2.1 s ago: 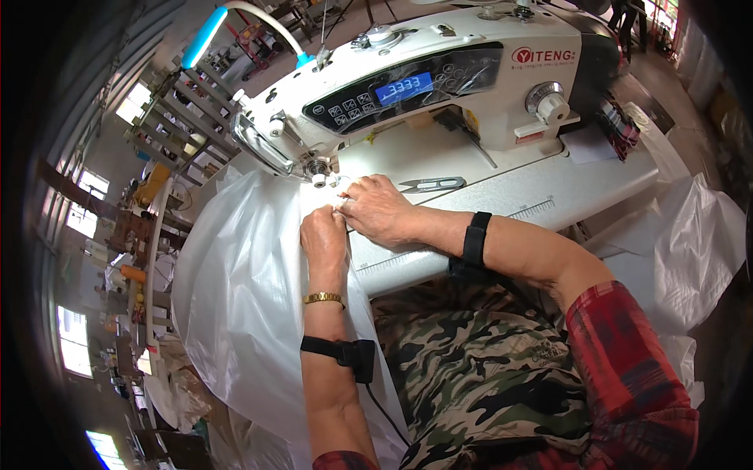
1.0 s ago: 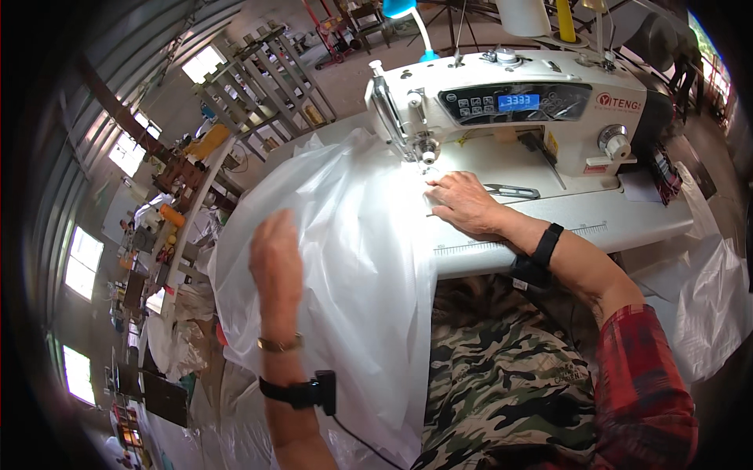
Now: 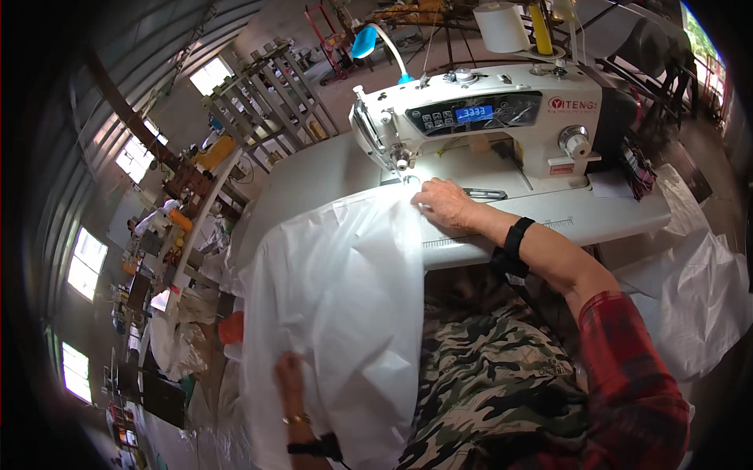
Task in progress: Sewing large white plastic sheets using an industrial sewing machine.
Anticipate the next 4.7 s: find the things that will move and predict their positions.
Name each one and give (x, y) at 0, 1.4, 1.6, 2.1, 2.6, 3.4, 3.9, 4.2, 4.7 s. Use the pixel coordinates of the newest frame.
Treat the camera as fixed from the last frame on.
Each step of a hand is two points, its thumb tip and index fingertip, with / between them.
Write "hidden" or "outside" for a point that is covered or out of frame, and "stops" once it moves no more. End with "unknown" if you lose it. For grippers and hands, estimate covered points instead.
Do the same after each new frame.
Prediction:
large white plastic sheet: (335, 311) (345, 303) (355, 298) (322, 313) (341, 293) (336, 292) (348, 281) (337, 297) (311, 293)
clear plastic liner film: hidden (376, 319) (379, 316) (381, 332) (383, 348) (395, 323) (388, 328) (382, 332) (372, 339)
left hand: (296, 356)/(296, 360) (427, 326)/(423, 319) (400, 327)/(395, 327) (371, 337)/(361, 332) (384, 375)/(383, 376) (386, 340)/(388, 341) (380, 313)/(377, 312) (353, 294)/(348, 294) (357, 340)/(356, 336)
right hand: (422, 212)/(419, 207) (461, 362)/(461, 354) (466, 357)/(464, 349) (448, 350)/(451, 352) (459, 357)/(459, 355) (471, 346)/(472, 352) (472, 347)/(471, 349) (464, 353)/(460, 356) (444, 350)/(438, 351)

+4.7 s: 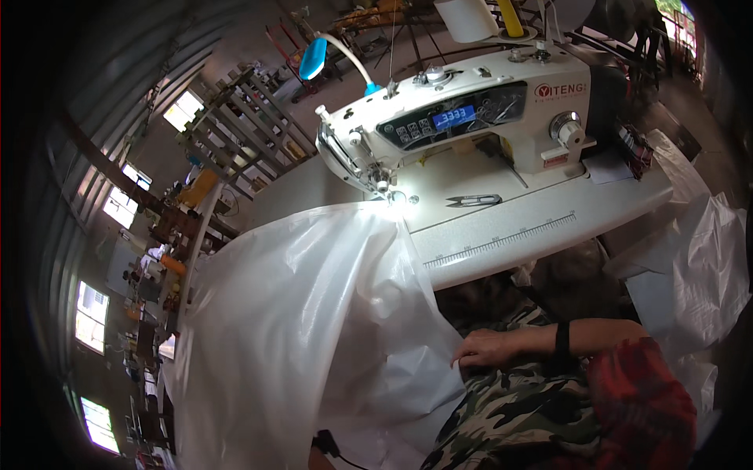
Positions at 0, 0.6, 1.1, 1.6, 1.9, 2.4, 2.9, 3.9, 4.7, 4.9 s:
large white plastic sheet: (312, 329) (336, 329) (329, 352) stops
clear plastic liner film: (383, 365) (370, 379) (402, 361) (411, 366) (405, 380) (405, 396) (393, 398) (368, 424) (425, 376) (432, 365)
left hand: (368, 366)/(366, 361) (403, 395)/(404, 379) (426, 391)/(429, 374) (409, 366)/(399, 345) (394, 402)/(394, 395) (423, 440)/(414, 443) (433, 457)/(429, 457) outside (433, 411)/(428, 394) (451, 411)/(445, 395)
right hand: (459, 366)/(453, 367) (436, 351)/(429, 342) (431, 364)/(435, 356) (407, 342)/(409, 339) (410, 340)/(413, 341) (408, 386)/(397, 377) (376, 333)/(381, 350) (402, 290)/(395, 313) (456, 353)/(461, 366) (477, 328)/(469, 345)

